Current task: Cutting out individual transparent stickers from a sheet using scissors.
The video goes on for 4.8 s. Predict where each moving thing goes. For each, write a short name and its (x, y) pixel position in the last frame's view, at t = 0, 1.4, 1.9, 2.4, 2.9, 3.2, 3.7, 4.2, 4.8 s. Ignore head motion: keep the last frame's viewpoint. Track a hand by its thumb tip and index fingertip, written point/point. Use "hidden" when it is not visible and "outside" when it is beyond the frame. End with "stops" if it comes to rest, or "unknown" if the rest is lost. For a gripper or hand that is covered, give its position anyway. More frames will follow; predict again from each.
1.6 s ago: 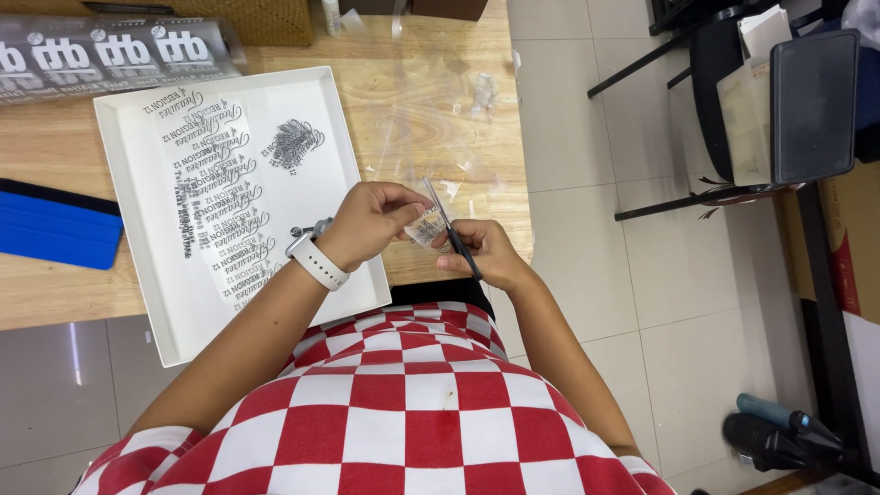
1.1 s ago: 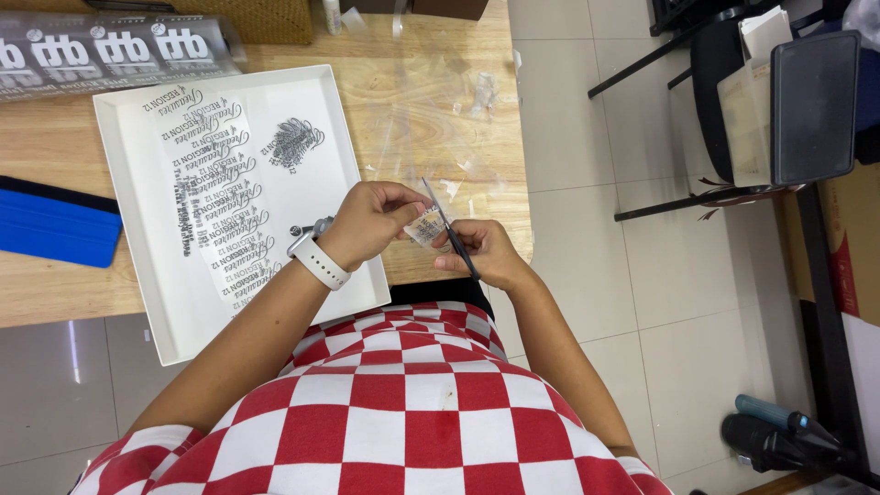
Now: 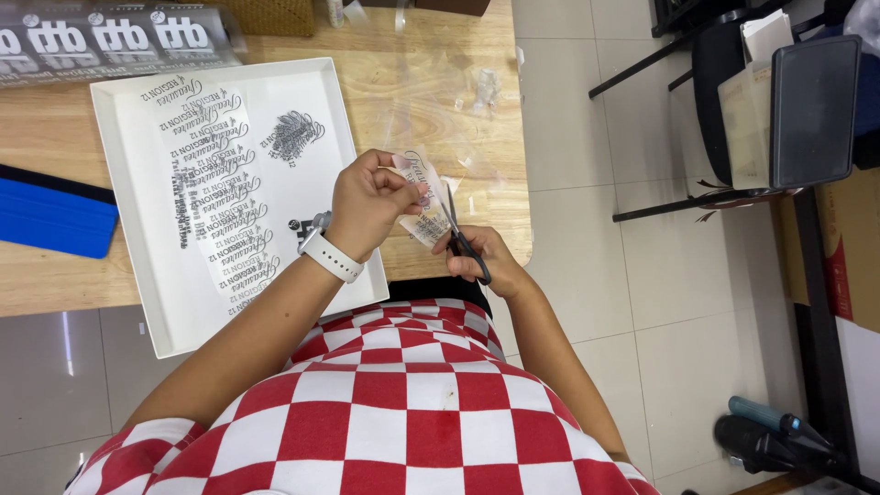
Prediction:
clear sticker with black lettering: (417, 180) (422, 187) (423, 189) (428, 200) (421, 186) (412, 179) (425, 193) (425, 195) (425, 205)
left hand: (420, 187)/(409, 170) (424, 192)/(418, 183) (426, 193)/(420, 185) (437, 203)/(431, 198) (424, 187)/(424, 185) (419, 184)/(411, 166) (423, 204)/(416, 168) (423, 203)/(416, 170) (423, 197)/(422, 177)
right hand: (444, 265)/(437, 248) (435, 266)/(432, 250) (437, 262)/(436, 252) (440, 239)/(431, 242) (430, 245)/(429, 242) (448, 251)/(437, 243) (439, 267)/(439, 246) (440, 270)/(440, 250) (443, 276)/(445, 255)

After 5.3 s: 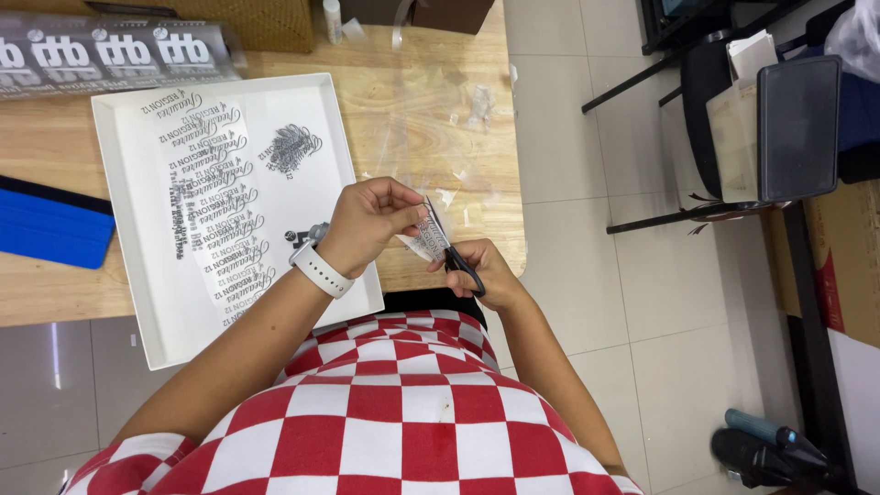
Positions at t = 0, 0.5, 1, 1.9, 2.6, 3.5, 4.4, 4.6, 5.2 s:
clear sticker with black lettering: (430, 228) (431, 229) (446, 220) (447, 207) (451, 215) (440, 193) (426, 224) stops
left hand: (425, 214)/(423, 201) (425, 213)/(424, 201) (430, 225)/(426, 204) (437, 220)/(437, 215) (431, 215)/(435, 206) (426, 200)/(420, 195) (424, 204)/(423, 192) stops
right hand: (439, 281)/(434, 268) (440, 279)/(435, 268) (446, 253)/(421, 256) (421, 257)/(416, 255) (434, 264)/(430, 255) (431, 250)/(434, 249) (416, 269)/(428, 257) (419, 267)/(432, 262) (420, 273)/(425, 257)

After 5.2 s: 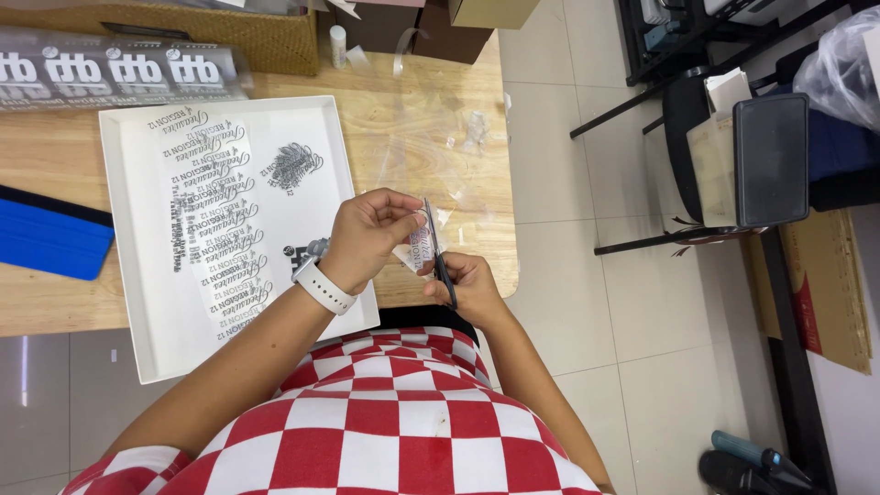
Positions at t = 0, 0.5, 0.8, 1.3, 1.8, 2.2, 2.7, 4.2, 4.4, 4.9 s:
black-handled scissors: (437, 256) (439, 259) (440, 260) (447, 260) (455, 251) (454, 252) (459, 245) (460, 253) (460, 254) (452, 262)
clear sticker with black lettering: (421, 242) (406, 240) (405, 241) (414, 220) (425, 208) (429, 213) (431, 219) (430, 210) stops
left hand: (421, 221)/(422, 205) (416, 216)/(413, 202) (418, 217)/(413, 203) (420, 219)/(422, 198) (435, 217)/(431, 211) (440, 211)/(440, 211) (448, 224)/(449, 216) (432, 211)/(428, 196) (434, 213)/(430, 198) (434, 194)/(437, 188)
right hand: (417, 290)/(421, 274) (419, 293)/(423, 275) (420, 296)/(424, 277) (430, 294)/(434, 277) (434, 278)/(440, 266) (434, 276)/(434, 266) (440, 266)/(438, 257) (445, 281)/(442, 268) (445, 280)/(442, 268) (441, 296)/(440, 279)

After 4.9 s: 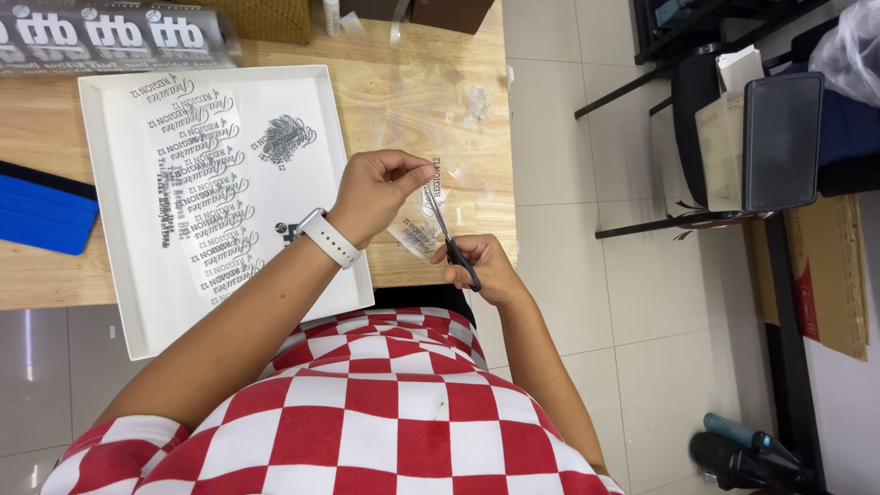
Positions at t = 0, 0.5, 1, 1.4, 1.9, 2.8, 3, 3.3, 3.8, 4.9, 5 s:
black-handled scissors: (450, 242) (447, 247) (448, 246) (456, 240) (457, 239) (449, 237) (451, 237) (455, 232) (461, 231) (485, 201) (480, 206)
clear sticker with black lettering: (430, 186) (432, 193) (432, 191) (427, 190) (424, 193) (432, 200) (431, 199) (429, 193) (431, 205) (355, 167) (315, 154)
left hand: (431, 170)/(434, 165) (435, 172)/(440, 168) (430, 173)/(434, 167) (424, 192)/(424, 180) (427, 199)/(431, 177) (429, 205)/(431, 192) (426, 199)/(430, 187) (428, 195)/(429, 180) (426, 207)/(435, 192) (346, 169)/(355, 163) (304, 159)/(313, 145)
right hand: (438, 276)/(437, 259) (438, 286)/(437, 266) (438, 280)/(435, 263) (446, 265)/(436, 256) (445, 262)/(438, 255) (429, 258)/(429, 249) (431, 260)/(431, 249) (436, 254)/(437, 244) (449, 265)/(443, 245) (465, 213)/(462, 213) (460, 218)/(459, 218)

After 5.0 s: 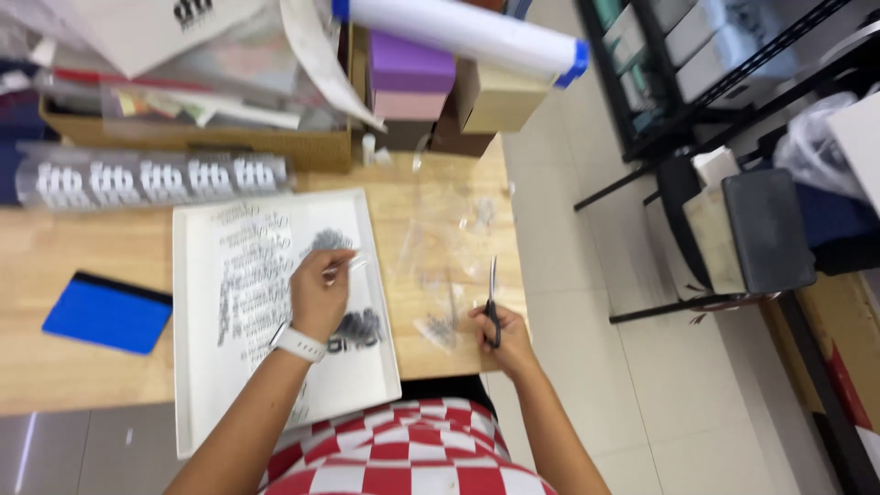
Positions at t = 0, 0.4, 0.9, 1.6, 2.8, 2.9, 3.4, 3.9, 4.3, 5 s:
black-handled scissors: (491, 304) (489, 301) (490, 310) (500, 308) (544, 295) (543, 294) (504, 285) (457, 321) (454, 318) (453, 336)
clear sticker with black lettering: (353, 263) (334, 263) (332, 280) stops
clear sticker with black lettering: (437, 331) (437, 331) (437, 331) (445, 338) (479, 289) (477, 291) (439, 294) (431, 292) (429, 293) (434, 287)
left hand: (344, 267)/(353, 256) (342, 282)/(341, 266) (380, 332)/(383, 308) (435, 357)/(438, 324) (419, 288)/(432, 284) (431, 319)/(447, 265) (437, 290)/(431, 288) (430, 280)/(424, 289) (429, 282)/(422, 289) (428, 285)/(429, 280)
right hand: (474, 314)/(472, 315) (471, 309)/(469, 310) (473, 316)/(471, 320) (483, 313)/(477, 313) (502, 299)/(519, 289) (499, 300)/(516, 289) (472, 294)/(477, 281) (433, 355)/(435, 324) (429, 349)/(435, 326) (441, 375)/(440, 351)

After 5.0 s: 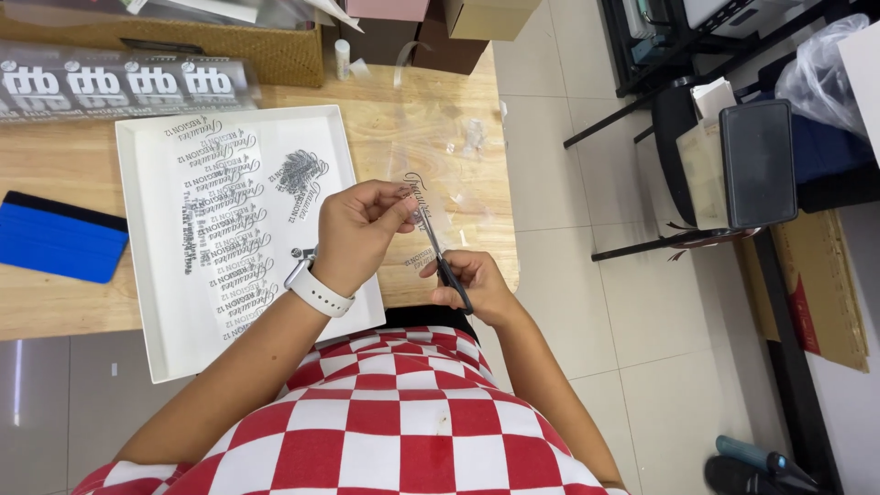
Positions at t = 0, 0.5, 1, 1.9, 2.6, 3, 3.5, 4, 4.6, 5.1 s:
clear sticker with black lettering: (417, 201) (420, 207) (417, 203) (421, 227) (401, 209) (404, 217) (411, 216) (417, 216) (423, 225) (421, 227)
left hand: (410, 202)/(412, 196) (413, 208)/(414, 199) (414, 207)/(412, 192) (428, 231)/(429, 218) (406, 213)/(396, 196) (411, 229)/(405, 198) (411, 227)/(405, 201) (408, 216)/(410, 202) (414, 230)/(418, 213) (413, 232)/(416, 213)

